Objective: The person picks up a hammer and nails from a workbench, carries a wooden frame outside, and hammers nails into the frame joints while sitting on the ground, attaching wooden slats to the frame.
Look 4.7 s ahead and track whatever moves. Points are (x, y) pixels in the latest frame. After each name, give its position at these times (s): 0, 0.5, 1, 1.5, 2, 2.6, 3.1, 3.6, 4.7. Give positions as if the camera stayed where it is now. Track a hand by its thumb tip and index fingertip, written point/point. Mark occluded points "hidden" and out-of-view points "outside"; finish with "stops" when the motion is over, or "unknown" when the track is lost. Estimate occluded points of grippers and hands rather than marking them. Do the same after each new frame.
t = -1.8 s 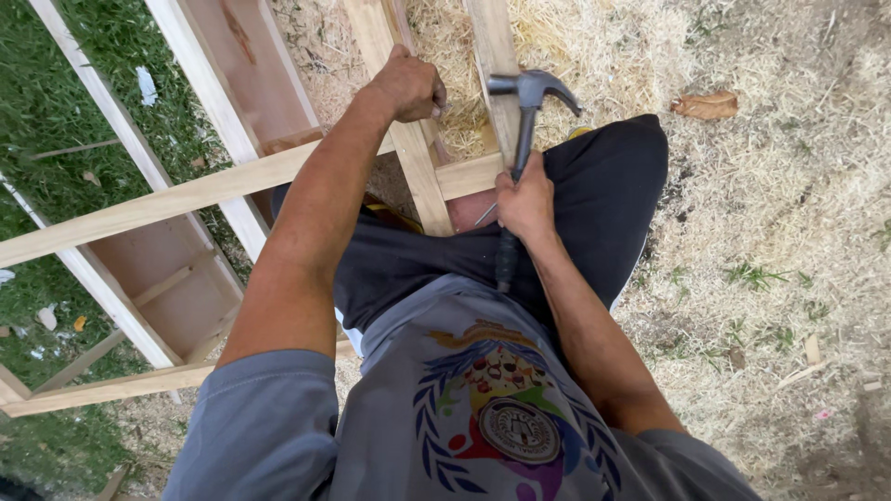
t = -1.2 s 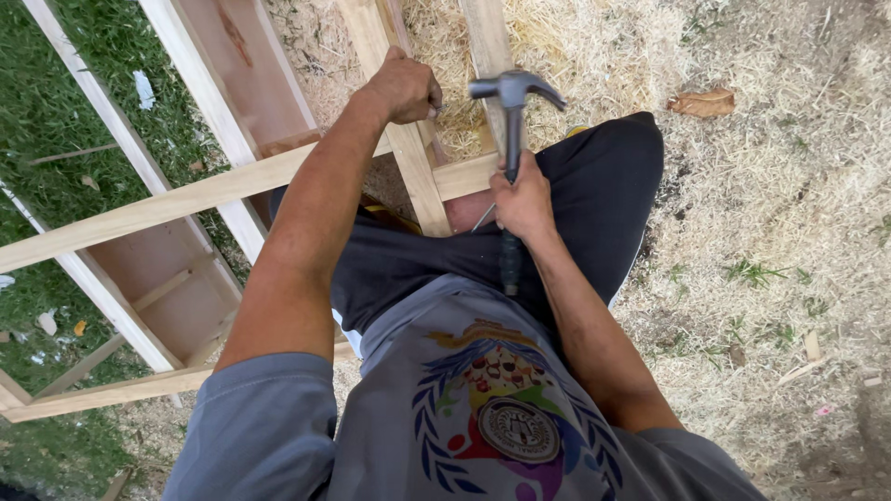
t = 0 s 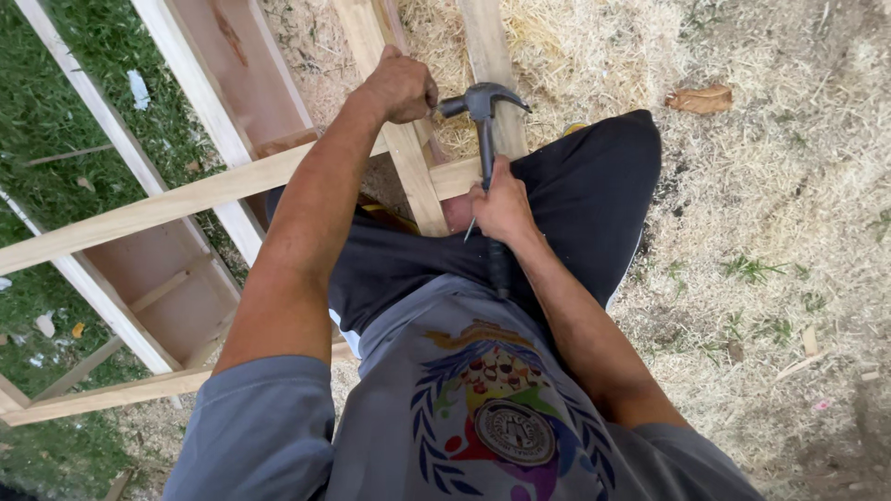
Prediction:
claw hammer with black grip: (487, 153) (497, 149) (528, 141) (572, 134) (479, 156) (548, 137) (512, 145) (477, 156) (514, 141)
steel nail: (469, 230) (477, 221) (498, 213) (506, 192) (457, 228) (494, 200) (465, 214) (460, 229) (465, 208)
left hand: (423, 110)/(429, 110) (420, 113)/(430, 120) (426, 108)/(432, 124) (426, 106)/(432, 121) (421, 111)/(431, 123) (425, 112)/(431, 121) (425, 115)/(431, 120) (425, 111)/(430, 116) (384, 121)/(378, 113)
right hand: (480, 178)/(492, 157) (487, 175)/(497, 161) (508, 173)/(518, 159) (523, 163)/(538, 154) (485, 174)/(502, 157) (503, 169)/(516, 160) (491, 176)/(504, 167) (476, 183)/(487, 165) (488, 170)/(500, 163)

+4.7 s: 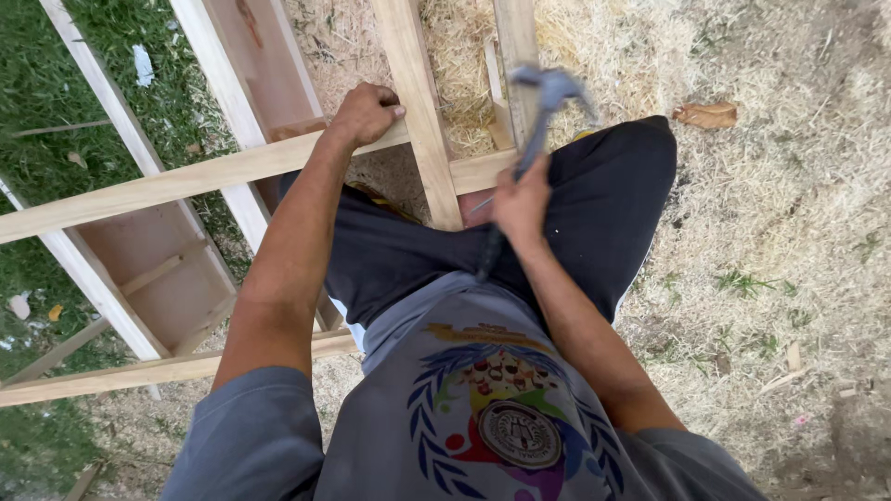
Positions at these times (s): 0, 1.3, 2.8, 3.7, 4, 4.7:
claw hammer with black grip: (535, 142) (520, 144) (569, 135) (558, 139) (550, 134) (496, 147)
steel nail: (480, 206) (479, 209) (498, 190) (488, 197) (492, 195) (467, 208)
right hand: (507, 170)/(518, 164) (500, 171)/(514, 157) (509, 165)/(523, 158) (504, 168)/(519, 160) (507, 165)/(526, 153) (479, 174)/(490, 164)

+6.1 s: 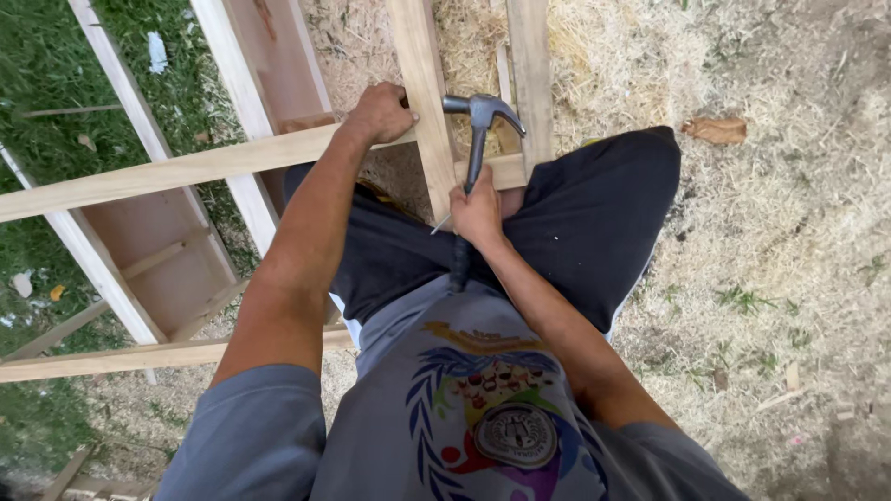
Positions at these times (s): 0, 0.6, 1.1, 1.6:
claw hammer with black grip: (475, 160) (511, 138) (576, 102) (574, 165)
steel nail: (440, 225) (469, 201) (524, 137) (480, 111)
left hand: (413, 116)/(407, 105) (422, 115)/(415, 91) (516, 144)/(519, 138) (467, 120)/(468, 118)
right hand: (470, 168)/(488, 161) (485, 159)/(497, 158) (544, 113)/(561, 119) (550, 181)/(558, 186)

